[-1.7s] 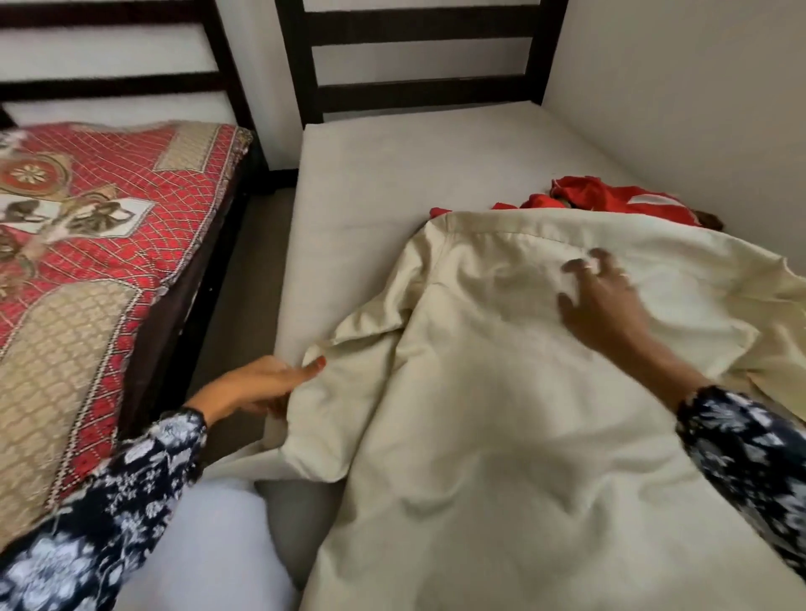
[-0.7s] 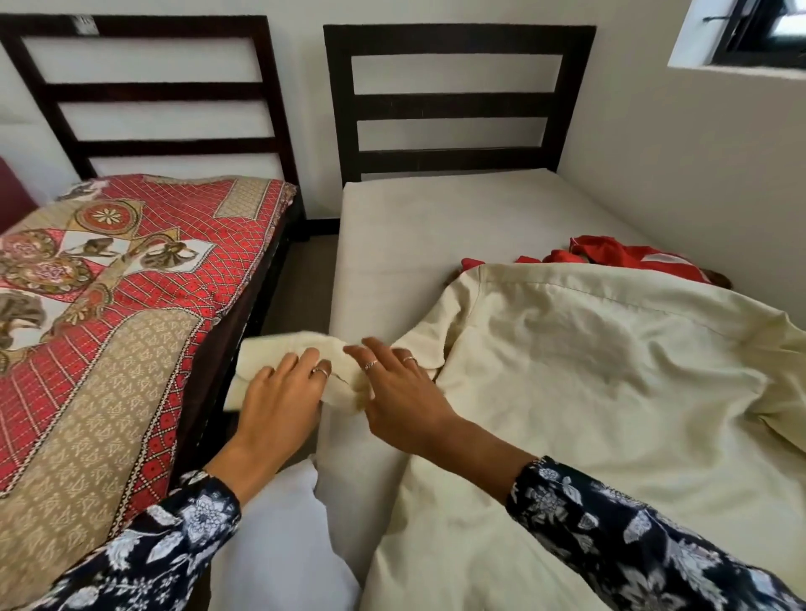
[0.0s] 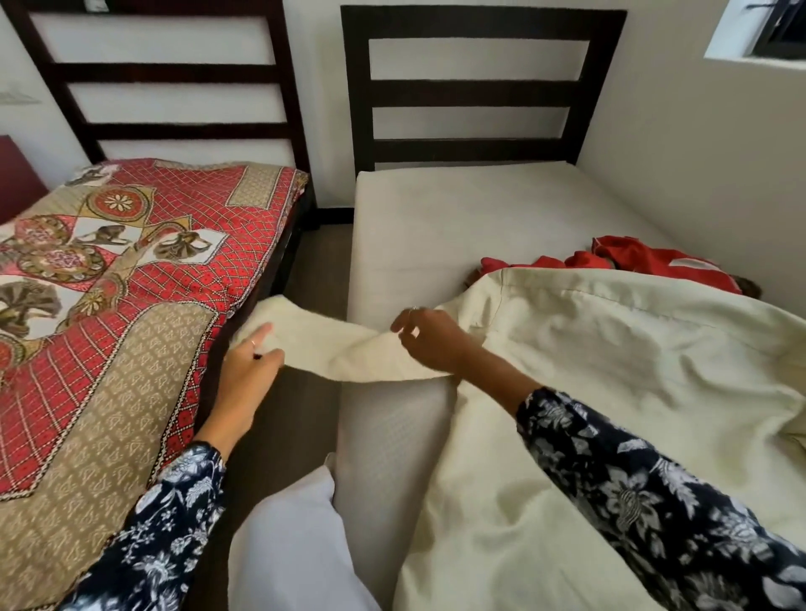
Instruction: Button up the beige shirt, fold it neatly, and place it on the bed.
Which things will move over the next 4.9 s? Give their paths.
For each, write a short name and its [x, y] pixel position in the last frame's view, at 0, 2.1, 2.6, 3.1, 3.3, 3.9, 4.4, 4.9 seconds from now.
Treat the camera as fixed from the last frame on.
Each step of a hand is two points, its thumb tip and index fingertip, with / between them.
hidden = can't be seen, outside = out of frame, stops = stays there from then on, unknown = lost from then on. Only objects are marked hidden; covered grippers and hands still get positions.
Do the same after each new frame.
beige button-up shirt: [592, 428] hidden hidden [792, 535] outside [764, 503] [760, 507] [779, 537]

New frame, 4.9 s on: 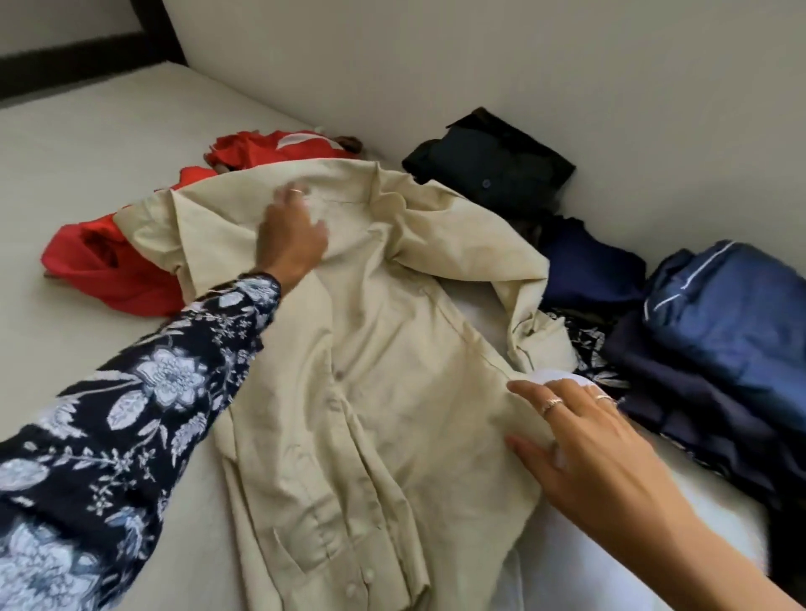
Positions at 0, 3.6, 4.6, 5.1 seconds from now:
beige button-up shirt: [371, 365] [233, 322] [249, 356] [262, 373]
left hand: [320, 219]/[307, 196] outside [363, 389]/[366, 385] [428, 448]/[421, 441]
right hand: [509, 446]/[512, 396] [182, 230]/[202, 200] [379, 377]/[355, 400] unknown

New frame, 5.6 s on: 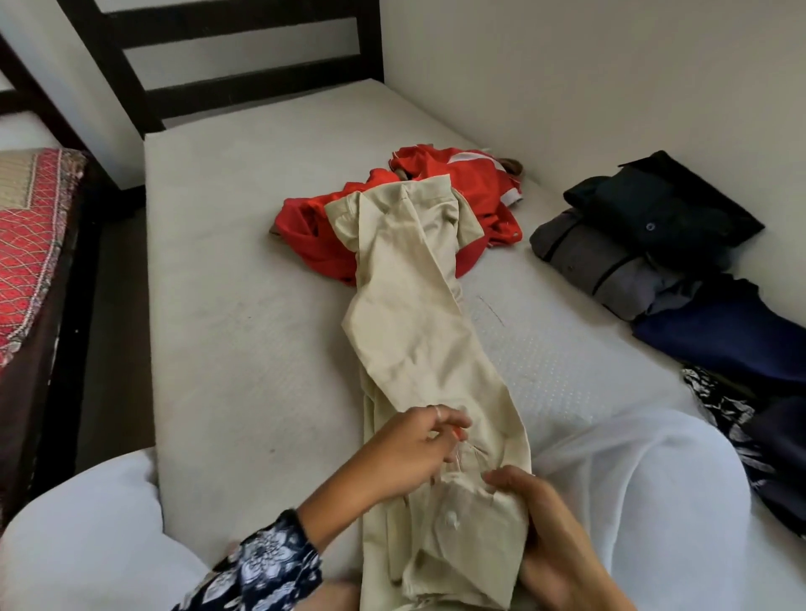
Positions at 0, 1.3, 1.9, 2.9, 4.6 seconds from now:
beige button-up shirt: [428, 365] [425, 385] [422, 385] [410, 317] [406, 375]
left hand: [456, 424]/[476, 416] [423, 435]/[412, 410] [428, 430]/[418, 379] [341, 334]/[385, 368] [350, 358]/[398, 389]
right hand: [481, 472]/[449, 451] [471, 583]/[484, 448] [450, 568]/[443, 565] [408, 246]/[395, 229] [414, 309]/[422, 291]

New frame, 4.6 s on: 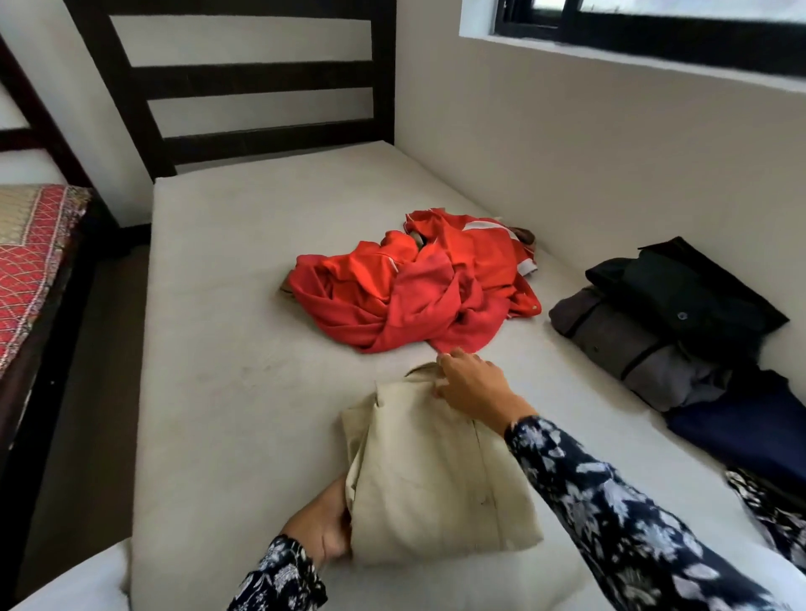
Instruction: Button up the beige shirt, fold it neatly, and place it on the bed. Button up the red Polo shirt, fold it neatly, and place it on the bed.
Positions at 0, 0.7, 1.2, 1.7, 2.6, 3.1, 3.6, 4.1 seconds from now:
beige button-up shirt: [435, 469] [434, 455] [552, 431] outside [693, 294] [712, 288] stops
left hand: [385, 460]/[422, 482] [401, 490]/[382, 479] [378, 347]/[392, 353] [493, 360]/[501, 373] [515, 389]/[505, 405] [495, 375]/[497, 384] [420, 347]/[422, 353] [376, 362]/[362, 340]
right hand: [438, 386]/[445, 365] [441, 555]/[431, 515] [592, 391]/[584, 401] outside [751, 318]/[744, 323] [789, 298]/outside [520, 298]/[536, 277] [441, 310]/[433, 283]

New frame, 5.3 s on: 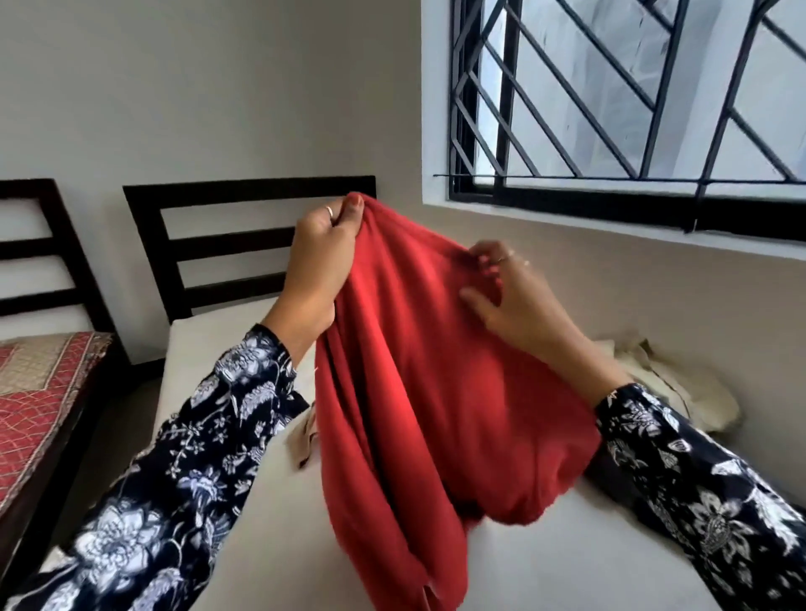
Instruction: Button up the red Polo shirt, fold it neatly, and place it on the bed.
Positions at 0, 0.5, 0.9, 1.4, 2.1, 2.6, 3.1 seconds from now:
red polo shirt: [435, 391] [345, 590] [355, 601] [356, 585] [350, 509] [376, 324] [389, 337]
left hand: [358, 194]/[367, 218] [246, 517]/[225, 537] [357, 496]/[351, 471] [403, 503]/[402, 480] [349, 323]/[356, 314] [303, 138]/[296, 125] [351, 60]/[334, 37]
right hand: [463, 291]/[469, 256] [473, 529]/[499, 526] [460, 608]/[482, 565] [474, 577]/[473, 571] [453, 493]/[464, 496] [565, 185]/[543, 168] [524, 90]/[513, 88]

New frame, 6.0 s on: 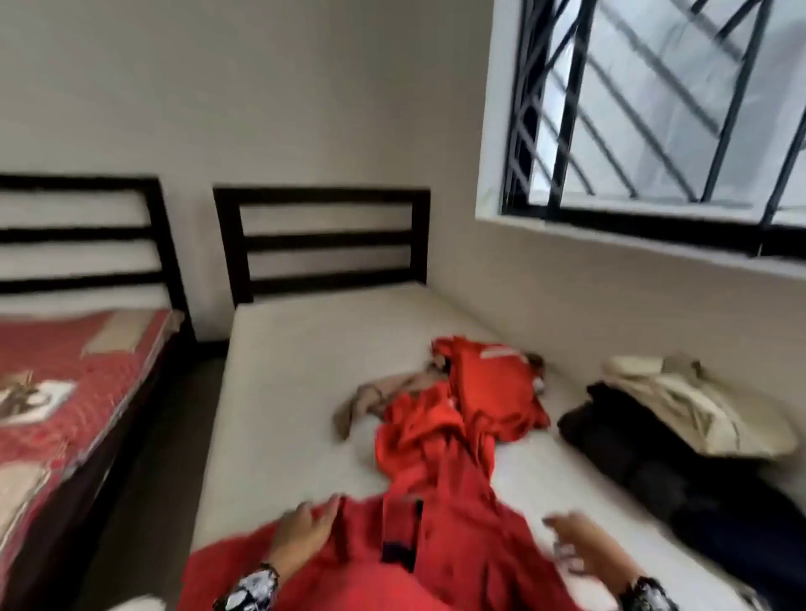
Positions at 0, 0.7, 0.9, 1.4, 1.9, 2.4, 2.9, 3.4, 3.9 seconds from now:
red polo shirt: [409, 554] outside outside outside outside outside outside stops
left hand: [333, 493]/[310, 507] outside [383, 555]/[343, 524] [390, 469]/[401, 470] [421, 575]/[422, 564] [413, 571]/[421, 565] [415, 563]/[420, 546] [420, 555]/[416, 544] [411, 559]/[395, 554]
right hand: [545, 515]/[547, 526] [425, 610]/outside [414, 569]/[437, 574] [420, 574]/[439, 555] [440, 568]/[441, 575] [426, 570]/[427, 573] [424, 557]/[419, 562] [416, 571]/[417, 562] [416, 567]/[418, 569]

